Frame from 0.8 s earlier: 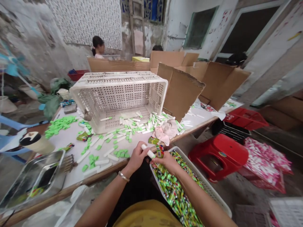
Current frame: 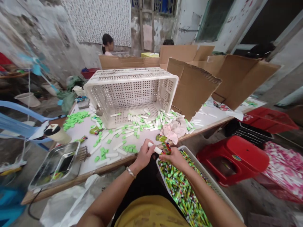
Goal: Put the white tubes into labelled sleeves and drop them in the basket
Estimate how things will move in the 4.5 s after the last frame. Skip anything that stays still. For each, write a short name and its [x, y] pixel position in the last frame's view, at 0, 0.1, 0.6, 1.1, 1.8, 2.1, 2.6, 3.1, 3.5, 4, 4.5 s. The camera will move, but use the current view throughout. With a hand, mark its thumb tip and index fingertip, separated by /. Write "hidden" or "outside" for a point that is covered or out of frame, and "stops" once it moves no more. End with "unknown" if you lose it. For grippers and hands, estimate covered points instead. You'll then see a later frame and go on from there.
white tube with green cap: hidden hidden hidden hidden hidden [137, 145] [147, 150] [154, 152] [153, 151] [155, 140] [159, 145]
bunch of colourful label sleeves: [166, 149] [166, 150] [164, 154] [201, 162] [157, 150] [148, 148] [159, 152] [166, 147] [170, 150] stops
left hand: [155, 145]/[153, 146] [157, 148]/[156, 149] [159, 153]/[159, 154] [161, 145]/[160, 144] [135, 138]/[137, 136] [141, 144]/[142, 144] [152, 148]/[151, 149] [161, 150]/[159, 152] [156, 146]/[154, 142] [153, 135]/[152, 132] [160, 141]/[161, 139]
right hand: [159, 156]/[163, 158] [158, 157]/[161, 159] [159, 159]/[159, 160] [193, 164]/[193, 166] [151, 152]/[154, 152] [141, 151]/[144, 151] [156, 149]/[154, 150] [161, 151]/[160, 147] [163, 150]/[163, 150] [165, 154]/[165, 153] [163, 155]/[162, 153]

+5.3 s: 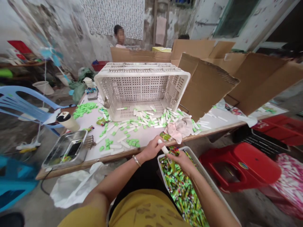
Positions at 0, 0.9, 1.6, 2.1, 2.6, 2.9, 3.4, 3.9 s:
white tube with green cap: [163, 148] [162, 145] [161, 145] [161, 144] [165, 144] [159, 148] [177, 148] hidden
bunch of colourful label sleeves: [174, 153] [177, 146] [177, 140] [173, 139] [176, 140] [172, 142] [171, 153] hidden
right hand: [167, 156]/[166, 153] [173, 146]/[175, 142] [171, 139]/[172, 143] [166, 141]/[163, 142] [169, 141]/[173, 146] [165, 144]/[169, 148] [169, 152]/[171, 155] unknown

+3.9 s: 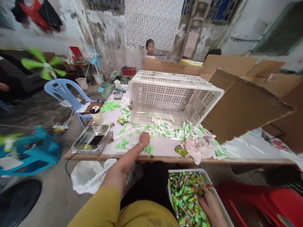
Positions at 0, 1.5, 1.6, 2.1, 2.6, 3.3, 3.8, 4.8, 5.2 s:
white tube with green cap: hidden hidden [177, 149] [184, 153] [183, 159] [188, 167] hidden hidden hidden
bunch of colourful label sleeves: hidden [194, 166] [195, 168] [195, 168] [193, 163] [198, 169] [192, 165] [183, 158] [194, 165]

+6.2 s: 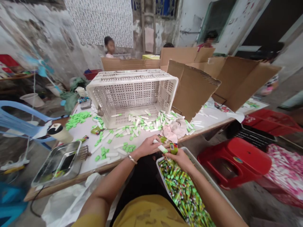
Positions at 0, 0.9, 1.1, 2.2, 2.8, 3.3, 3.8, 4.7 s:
white tube with green cap: [160, 147] [169, 153] [169, 152] hidden hidden hidden hidden hidden
white tube with green cap: hidden hidden hidden hidden [158, 139] [155, 145] [156, 143] [155, 141]
bunch of colourful label sleeves: [173, 149] [173, 154] [174, 154] [171, 142] [158, 153] [164, 151] [164, 148] [168, 151]
left hand: [160, 143]/[161, 144] [167, 149]/[166, 151] [165, 149]/[165, 150] [148, 133]/[149, 131] [160, 145]/[160, 148] [160, 149]/[159, 152] [160, 147]/[158, 150] [160, 148]/[163, 148]
right hand: [165, 154]/[165, 156] [165, 158]/[169, 160] [167, 157]/[169, 159] [168, 142]/[170, 146] [156, 154]/[155, 151] [158, 153]/[159, 152] [166, 144]/[164, 143] [165, 151]/[165, 151]

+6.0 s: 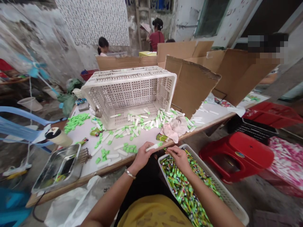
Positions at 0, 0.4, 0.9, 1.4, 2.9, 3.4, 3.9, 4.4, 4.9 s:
white tube with green cap: [154, 146] [155, 154] [153, 163] [145, 161] [150, 162] [150, 143] [154, 143] [157, 147] [158, 148]
bunch of colourful label sleeves: [169, 151] [168, 150] [158, 151] [149, 150] [157, 151] [164, 152] [165, 151] [166, 151] [163, 149]
left hand: [154, 149]/[154, 146] [154, 147]/[156, 148] [153, 150]/[153, 154] [145, 149]/[143, 154] [150, 150]/[150, 153] [146, 138]/[146, 136] [153, 138]/[153, 137] [155, 142]/[157, 142] [157, 145]/[159, 145]
right hand: [167, 150]/[166, 151] [164, 150]/[164, 152] [169, 143]/[169, 144] [169, 132]/[170, 133] [156, 152]/[156, 153] [162, 153]/[161, 152] [161, 152]/[160, 151] stops

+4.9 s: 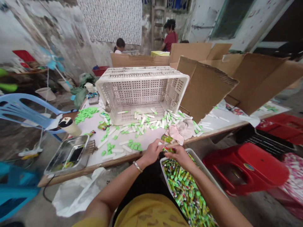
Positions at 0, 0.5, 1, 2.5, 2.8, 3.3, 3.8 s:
white tube with green cap: hidden hidden hidden [159, 148] [153, 145] [158, 145] [163, 151]
bunch of colourful label sleeves: [169, 150] [174, 161] [178, 157] [164, 155] [168, 152] stops
left hand: [163, 145]/[165, 145] [166, 157]/[168, 149] [125, 144]/[124, 142] [157, 150]/[160, 153] [150, 145]/[151, 143] [153, 139]/[156, 140] [161, 146]/[163, 148]
right hand: [165, 154]/[163, 152] [172, 163]/[170, 161] [173, 156]/[173, 157] [163, 154]/[163, 157] [169, 151]/[164, 151] [166, 152]/[163, 151] [161, 153]/[160, 150]

